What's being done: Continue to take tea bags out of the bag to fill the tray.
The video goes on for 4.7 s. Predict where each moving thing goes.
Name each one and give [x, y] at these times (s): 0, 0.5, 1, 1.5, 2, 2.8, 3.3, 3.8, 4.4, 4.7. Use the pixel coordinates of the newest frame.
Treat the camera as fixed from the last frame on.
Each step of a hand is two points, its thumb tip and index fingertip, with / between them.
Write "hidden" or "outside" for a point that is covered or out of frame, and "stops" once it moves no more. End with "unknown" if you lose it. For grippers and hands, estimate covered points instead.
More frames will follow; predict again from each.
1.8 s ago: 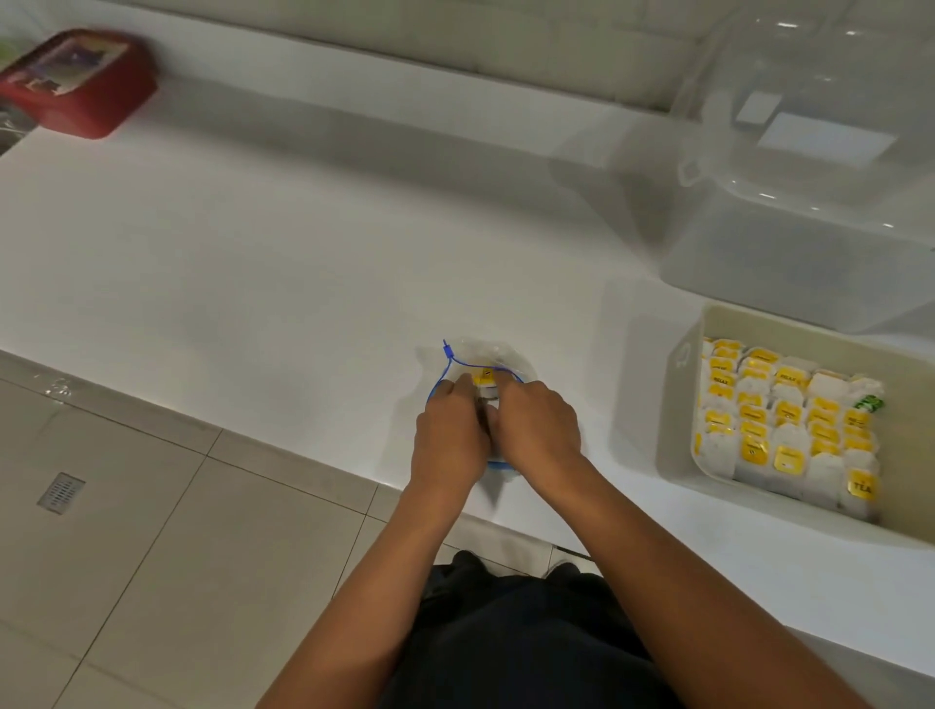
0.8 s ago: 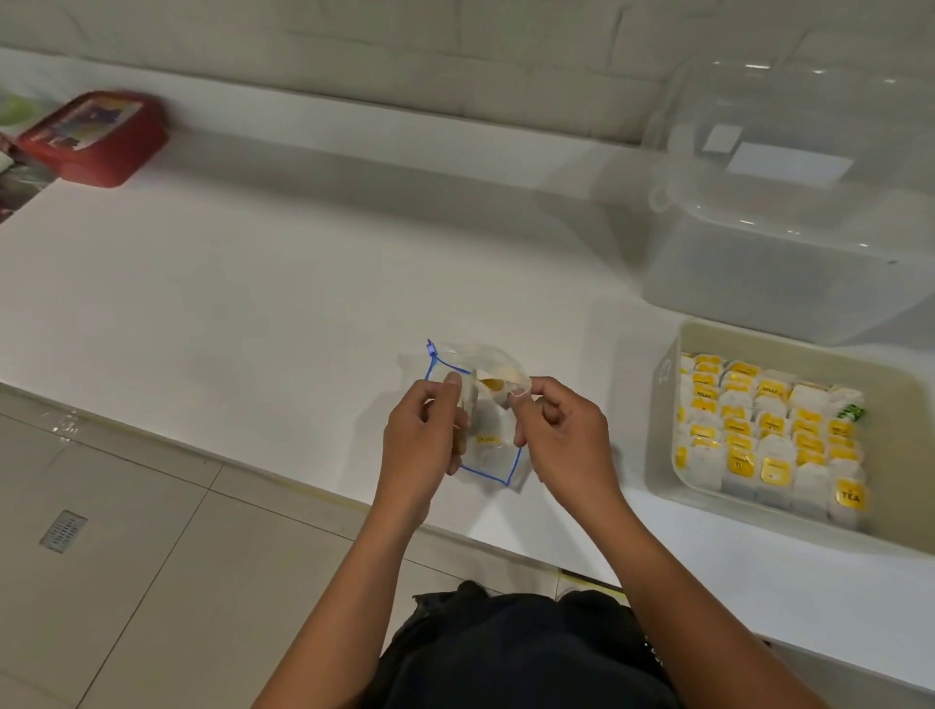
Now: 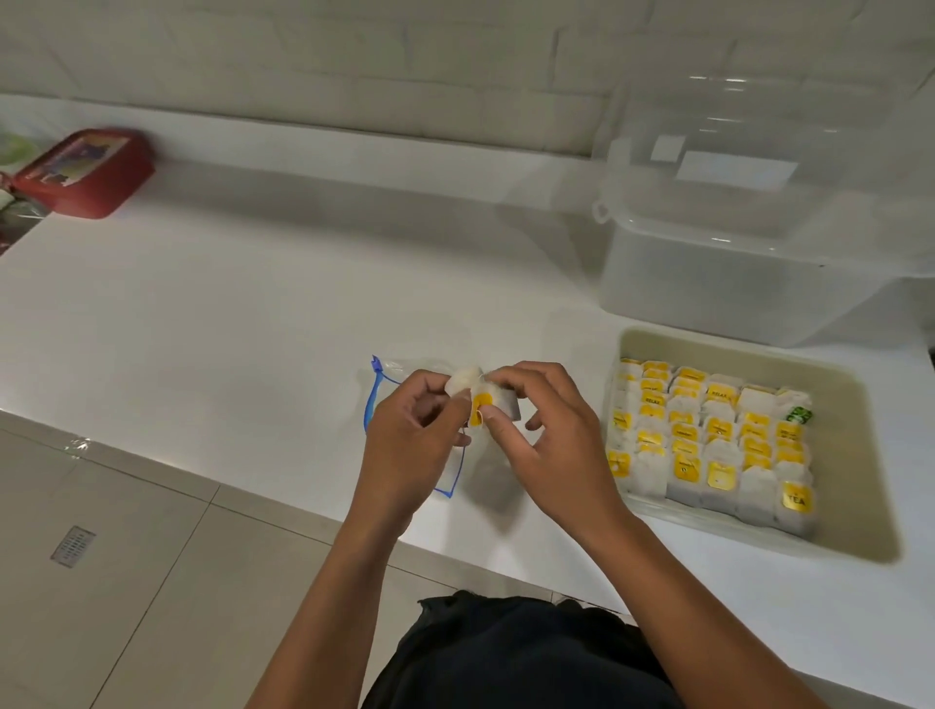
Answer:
tea bag with yellow tag: [494, 403] [583, 403] [700, 442] [703, 474] [694, 493] [690, 491] stops
tea bag with yellow tag: [463, 383] [557, 387] [660, 419] [643, 408] [656, 409] [665, 419] [686, 421] [704, 434] [747, 506] [731, 505]
left hand: [465, 397]/[471, 392] [550, 380]/[570, 371] [644, 415]/[674, 406] [645, 409]/[663, 405] [642, 411]/[667, 405] [653, 422]/[671, 416] [665, 417]/[674, 411] [696, 434]/[706, 424] [703, 415]/[713, 395] [691, 406]/[703, 395]
right hand: [488, 406]/[490, 378] [573, 401]/[574, 368] [693, 428]/[709, 431] [703, 462]/[696, 458] [698, 485]/[697, 483] [696, 480]/[694, 477] [687, 477]/[698, 478] [740, 429]/[726, 416] [745, 490]/[752, 494] [727, 487]/[732, 489]

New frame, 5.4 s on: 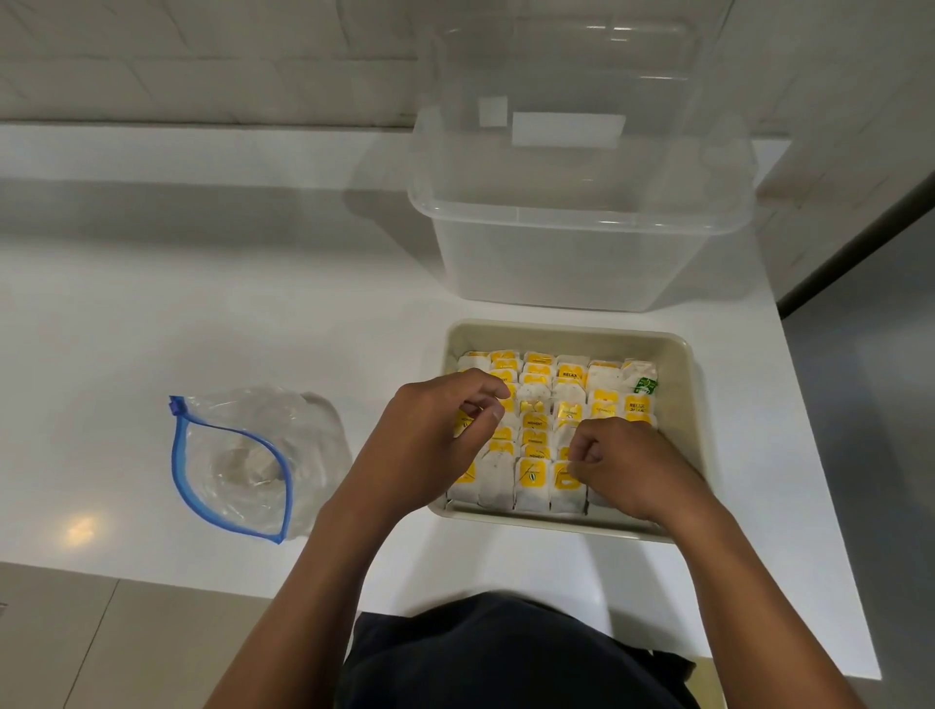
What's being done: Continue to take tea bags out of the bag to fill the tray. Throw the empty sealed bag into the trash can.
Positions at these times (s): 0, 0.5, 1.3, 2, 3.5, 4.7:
clear zip bag with blue seal: [257, 460] [257, 460] [247, 440] [288, 435] [270, 461] [270, 461]
tea bag with yellow tag: hidden hidden hidden hidden [253, 455] [623, 464]
tea bag with yellow tag: hidden hidden hidden [289, 466] [215, 459] [561, 405]
left hand: [495, 408]/[507, 394] [500, 430]/[510, 414] [209, 484]/[219, 461] [272, 478]/[278, 452] [208, 447]/[209, 441] [551, 396]/[559, 399]
right hand: [571, 463]/[573, 468] [534, 426]/[533, 434] [234, 485]/[227, 477] [289, 468]/[290, 448] [274, 444]/[277, 437] [620, 457]/[611, 432]

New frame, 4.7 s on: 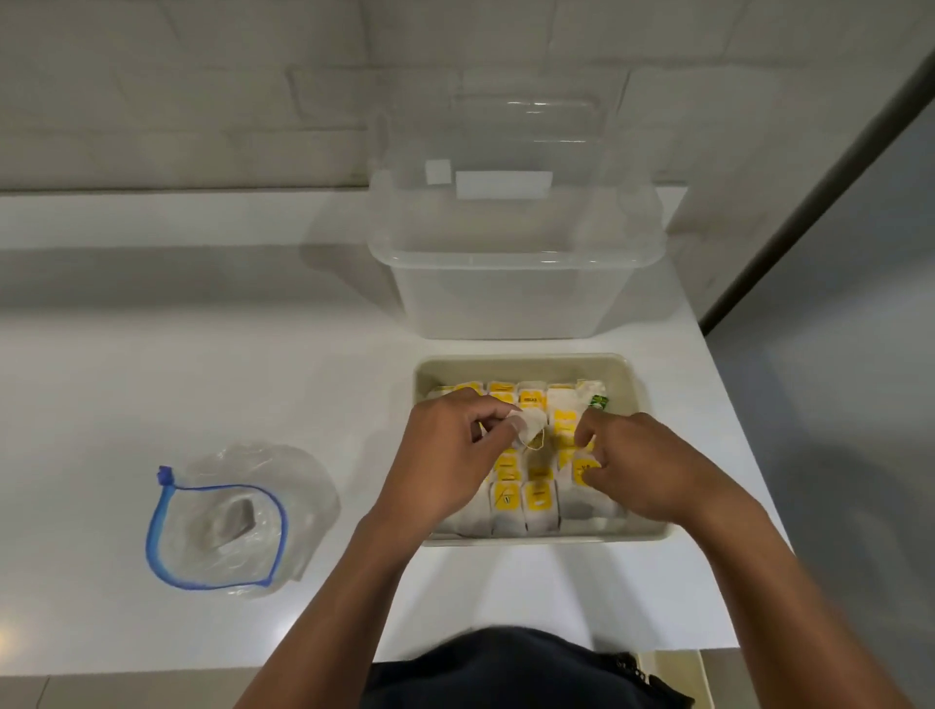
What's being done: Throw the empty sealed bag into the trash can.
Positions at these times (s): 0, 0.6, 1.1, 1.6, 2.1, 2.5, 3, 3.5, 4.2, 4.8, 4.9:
tea bag with yellow tag: [587, 474] [582, 504] [575, 497] [582, 509] [579, 508] stops
tea bag with yellow tag: [527, 425] [525, 433] [526, 435] [518, 439] [518, 436] [523, 443] [523, 444] [564, 464] [586, 466] [592, 489] [597, 503]
left hand: [518, 418]/[525, 420] [519, 424]/[522, 435] [520, 425]/[524, 432] [511, 427]/[518, 428] [511, 427]/[518, 429] [516, 430]/[520, 431] [519, 437]/[518, 429] [570, 470]/[558, 452] [591, 466]/[586, 462] [596, 486]/[595, 476] [599, 496]/[598, 489]
right hand: [585, 469]/[573, 447] [589, 491]/[557, 453] [583, 482]/[539, 466] [589, 490]/[529, 465] [590, 493]/[558, 491] [578, 482]/[553, 467] [567, 460]/[551, 444] [573, 460]/[575, 458] [602, 474]/[620, 476] [632, 453]/[621, 480] [625, 446]/[623, 470]

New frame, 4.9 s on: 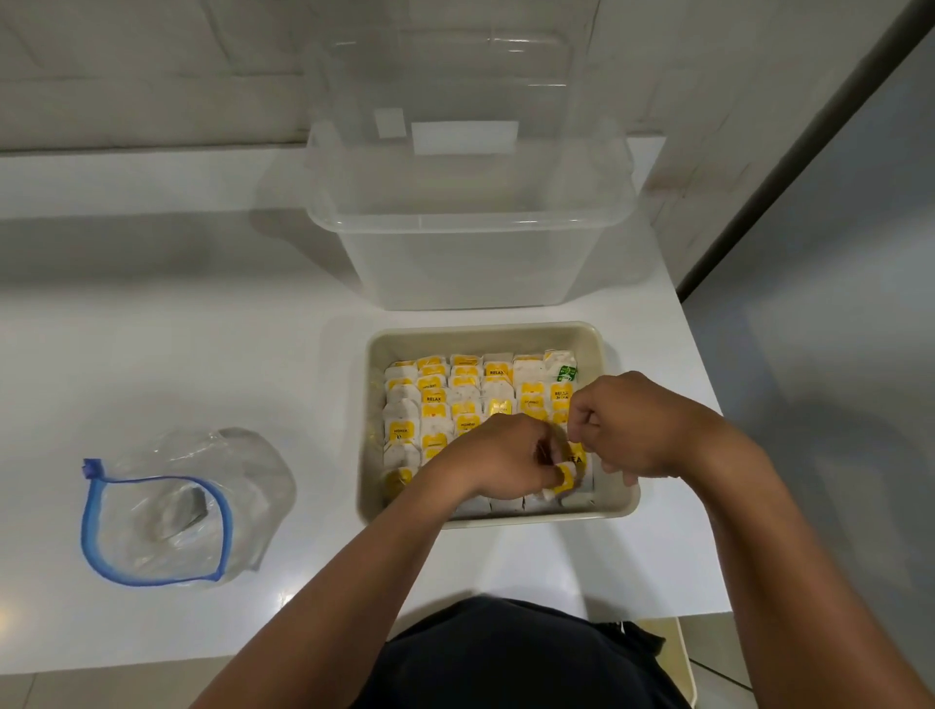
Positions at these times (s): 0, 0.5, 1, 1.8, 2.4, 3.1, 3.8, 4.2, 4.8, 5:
clear zip bag with blue seal: [187, 507] [187, 507] [187, 507] [187, 507] [187, 507] [187, 507] [181, 502] [203, 488] [203, 478] [203, 478]
plain white tea bag: [181, 510] [181, 510] [181, 510] [181, 510] [181, 510] [177, 510] [173, 511] [141, 516] [214, 470] [269, 445]
left hand: [563, 471]/[562, 464] [565, 464]/[570, 462] [563, 461]/[568, 450] [565, 467]/[555, 458] [499, 420]/[491, 416] [141, 535]/[137, 529] [131, 555]/[125, 528] [122, 534]/[112, 495] [183, 453]/[186, 459] [267, 426]/[255, 427]
right hand: [588, 420]/[587, 445] [592, 425]/[594, 431] [598, 407]/[594, 421] [590, 404]/[594, 424] [529, 399]/[530, 421] [143, 526]/[145, 527] [178, 514]/[178, 493] [150, 518]/[158, 513] [246, 446]/[221, 461] [319, 404]/[298, 397]

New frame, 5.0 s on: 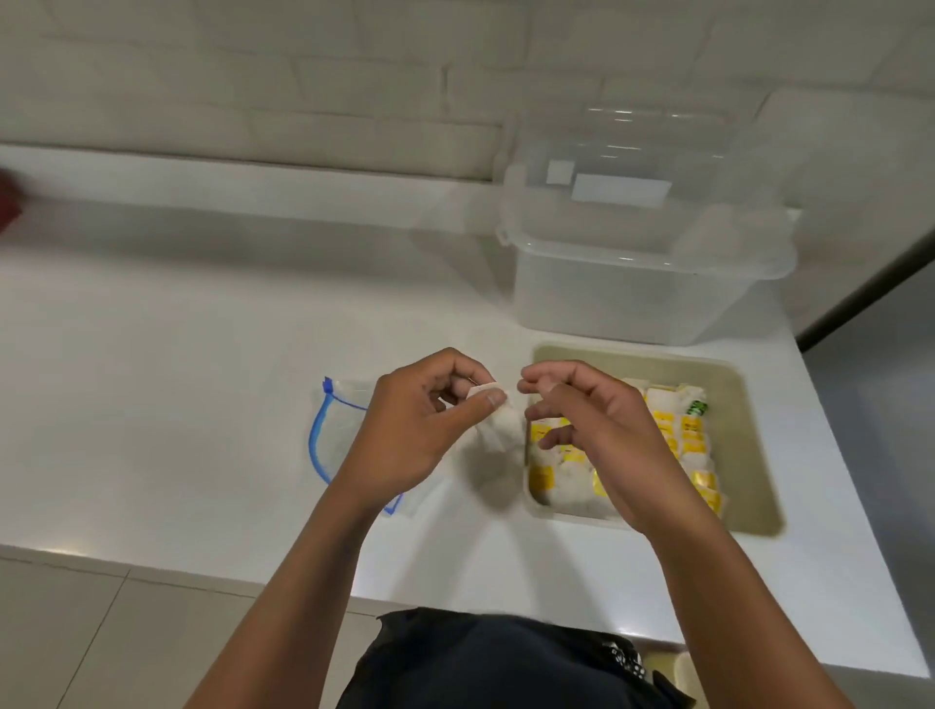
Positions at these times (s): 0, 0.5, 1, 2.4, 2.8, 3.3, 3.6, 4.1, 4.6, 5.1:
clear zip bag with blue seal: [351, 439] [351, 439] [351, 439] [351, 439] [351, 439] [351, 439] [351, 439] [384, 438] [397, 458] [545, 572]
plain white tea bag: [497, 411] [607, 438] [560, 485] [550, 493] [550, 488] stops
left hand: [501, 394]/[492, 393] [598, 409]/[600, 405] [546, 420]/[546, 392] [540, 413]/[543, 401] [544, 416]/[547, 402] [552, 413]/[555, 400] [514, 408]/[513, 390] [352, 421]/[326, 375] [384, 443]/[375, 415] [559, 584]/[573, 569]
right hand: [542, 384]/[524, 376] [613, 437]/[619, 435] [569, 483]/[569, 477] [544, 494]/[573, 476] [543, 488]/[574, 484] [552, 439]/[559, 438] [514, 425]/[514, 417] [370, 467]/[397, 379] [385, 477]/[379, 456] [559, 593]/[543, 588]

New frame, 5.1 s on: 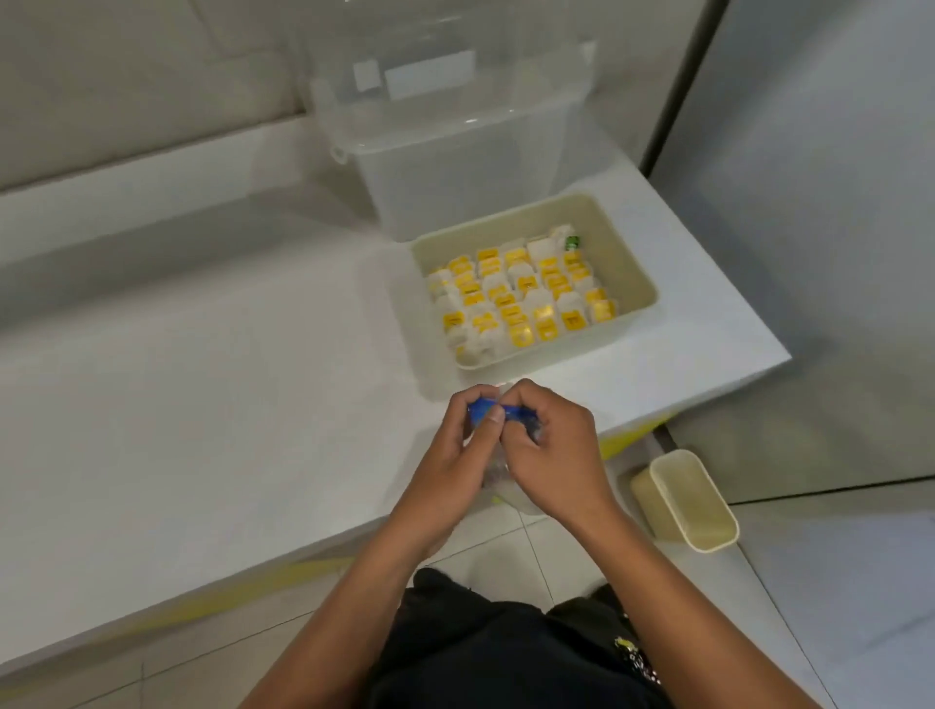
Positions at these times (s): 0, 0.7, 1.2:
clear zip bag with blue seal: [503, 427] [762, 498] [708, 501]
left hand: [500, 405]/[511, 395] [797, 458]/[796, 485] [729, 500]/[729, 495]
right hand: [508, 420]/[492, 420] [788, 501]/[803, 479] [720, 508]/[723, 508]

